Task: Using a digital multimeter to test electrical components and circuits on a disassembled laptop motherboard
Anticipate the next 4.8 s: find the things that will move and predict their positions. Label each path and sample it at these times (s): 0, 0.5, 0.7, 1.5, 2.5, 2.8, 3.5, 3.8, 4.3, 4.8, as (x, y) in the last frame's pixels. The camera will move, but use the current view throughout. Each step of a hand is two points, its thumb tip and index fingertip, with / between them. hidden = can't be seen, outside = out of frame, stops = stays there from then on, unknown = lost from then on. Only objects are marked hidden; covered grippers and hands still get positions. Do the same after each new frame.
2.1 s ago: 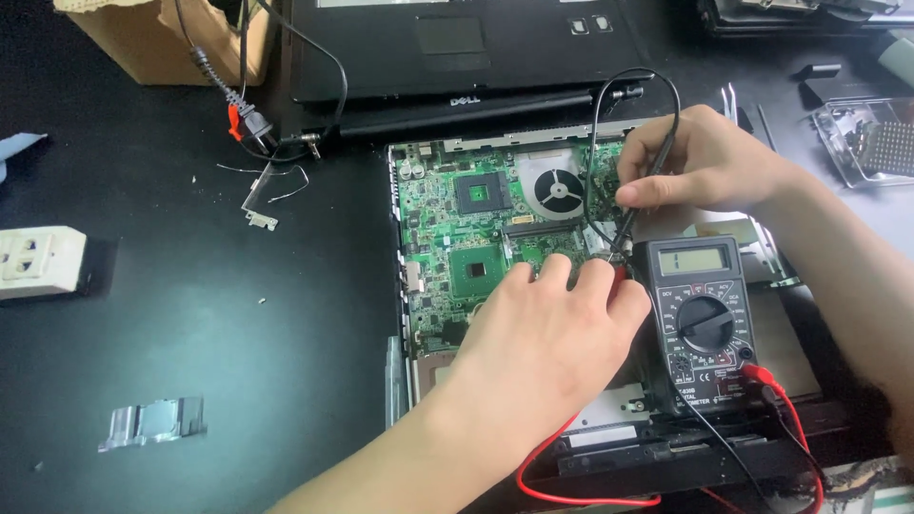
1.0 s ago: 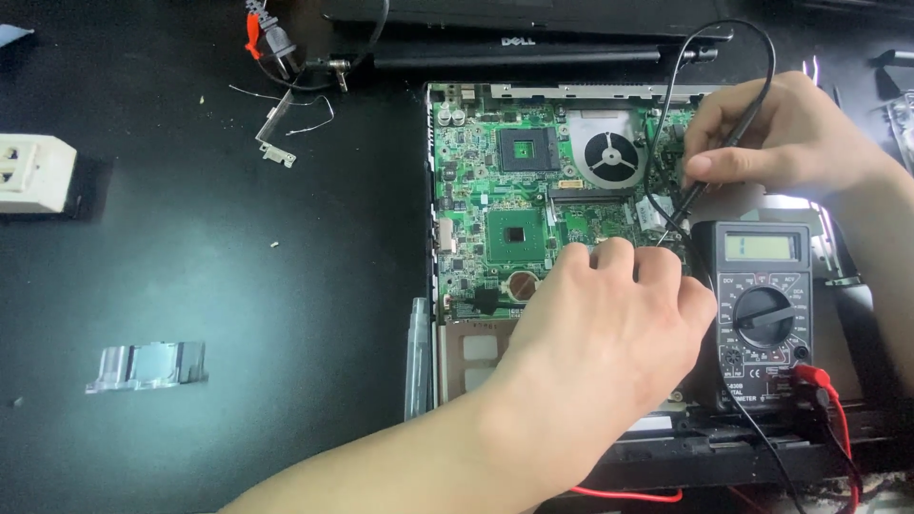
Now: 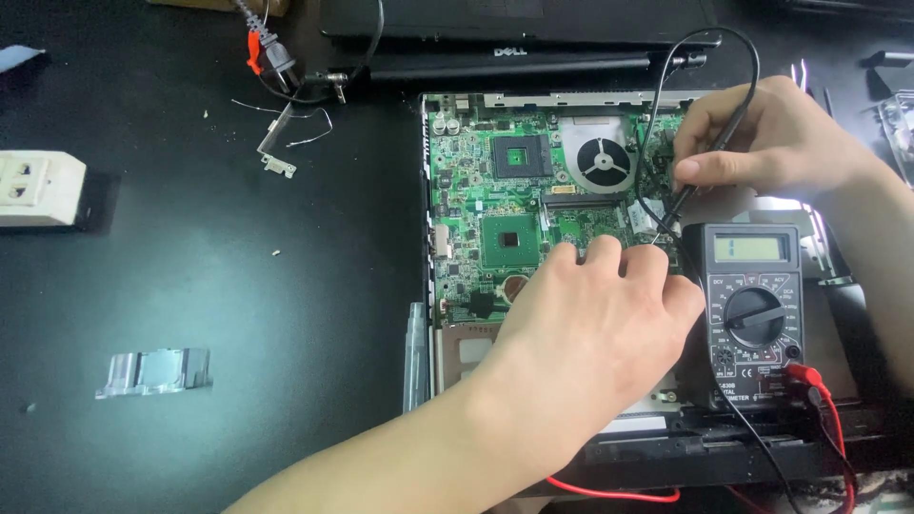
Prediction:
black multimeter probe: (700, 168) (703, 171) (711, 168) (723, 161) (723, 160) (723, 162) (723, 162) (721, 162) (719, 161) (714, 162)
left hand: (624, 326)/(658, 291) (653, 298)/(659, 293) (660, 329)/(659, 290) (664, 325)/(666, 285) (662, 325)/(667, 281) (664, 325)/(668, 281) (658, 328)/(665, 280) stops
right hand: (675, 175)/(685, 177) (681, 176)/(690, 176) (683, 175)/(697, 176) (691, 173)/(702, 174) (690, 171)/(701, 173) (690, 172)/(705, 173) (691, 173)/(702, 174) stops

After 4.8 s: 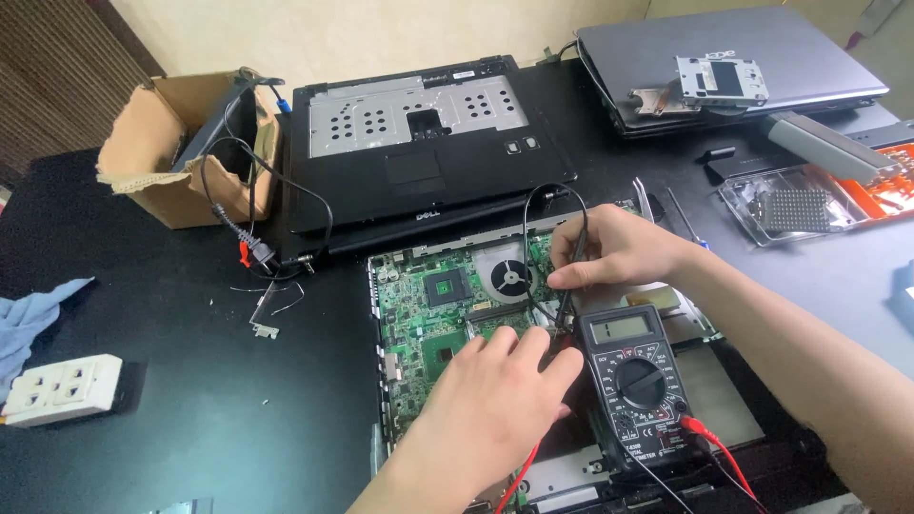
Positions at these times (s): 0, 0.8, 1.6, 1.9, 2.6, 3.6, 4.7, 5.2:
left hand: (560, 408)/(553, 372) (535, 387)/(550, 377) (542, 388)/(552, 380) (537, 396)/(551, 383) (540, 406)/(556, 379) (535, 415)/(556, 379) (560, 424)/(560, 376) (560, 420)/(561, 375)

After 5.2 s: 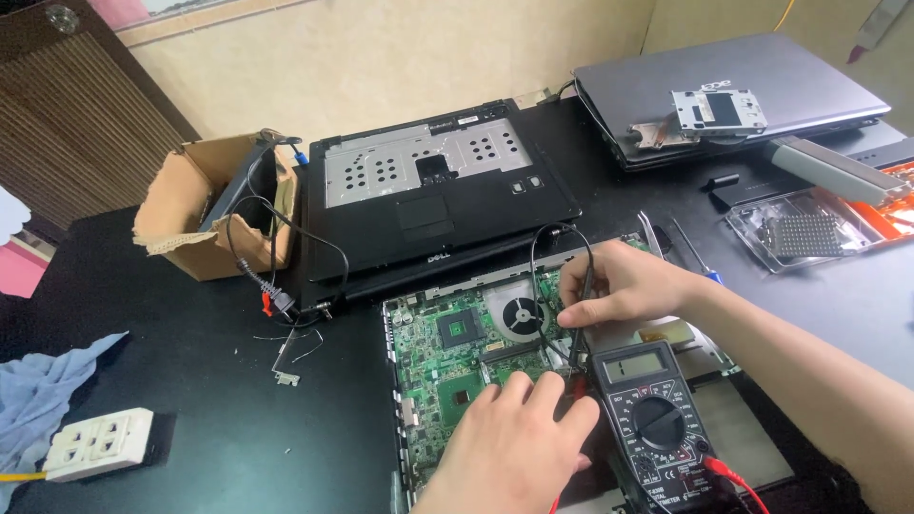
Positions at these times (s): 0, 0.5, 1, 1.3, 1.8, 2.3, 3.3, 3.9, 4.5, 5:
left hand: (578, 463)/(577, 415) (578, 465)/(575, 418) (580, 464)/(571, 420) (581, 465)/(575, 416) (579, 465)/(571, 419) (580, 464)/(570, 420) (576, 446)/(578, 421) (576, 447)/(574, 422) (565, 436)/(567, 428) (565, 434)/(566, 426)

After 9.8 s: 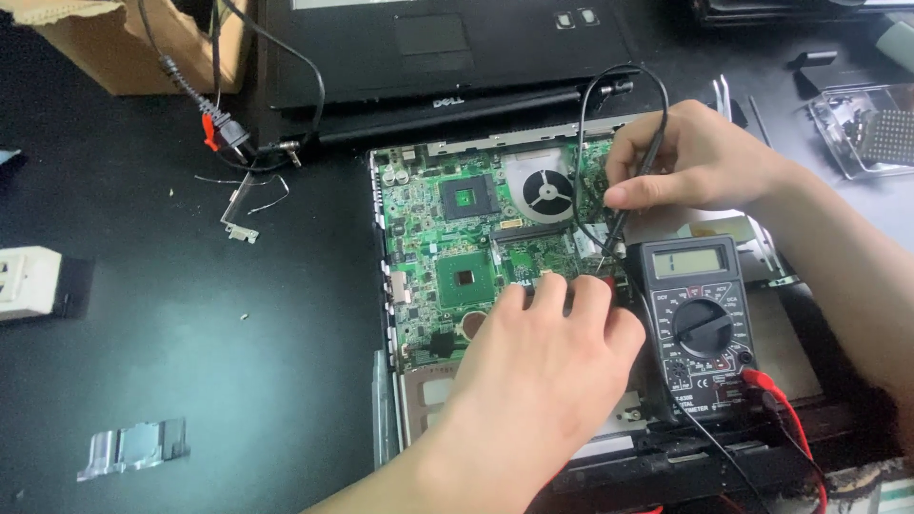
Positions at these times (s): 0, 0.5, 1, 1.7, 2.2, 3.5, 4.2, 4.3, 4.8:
left hand: (590, 351)/(603, 328) (582, 362)/(605, 322) (587, 354)/(605, 325) (586, 354)/(604, 325) (584, 358)/(606, 322) (585, 337)/(591, 339) (608, 379)/(593, 328) stops

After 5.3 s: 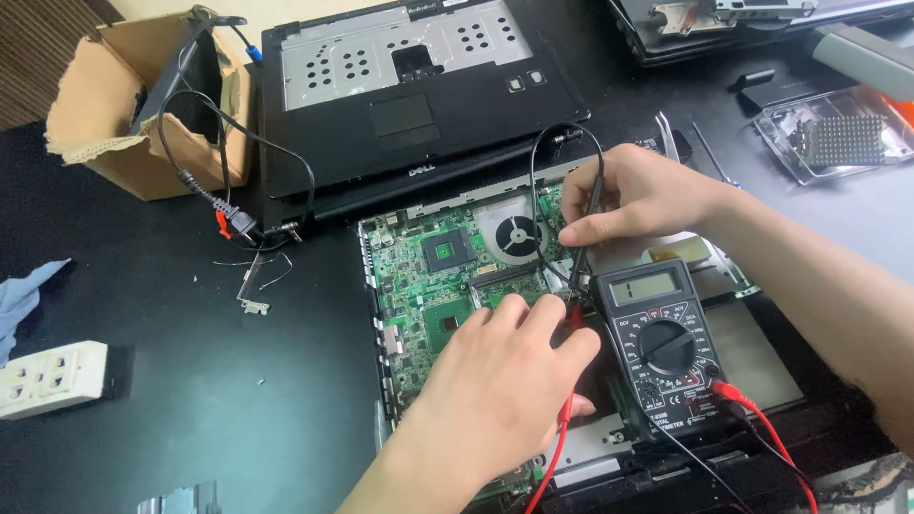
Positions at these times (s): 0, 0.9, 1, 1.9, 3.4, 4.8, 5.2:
left hand: (583, 403)/(562, 357) (584, 402)/(569, 351) (583, 404)/(570, 349) (583, 400)/(560, 356) (581, 403)/(558, 352) (537, 376)/(557, 366) (542, 369)/(558, 366)

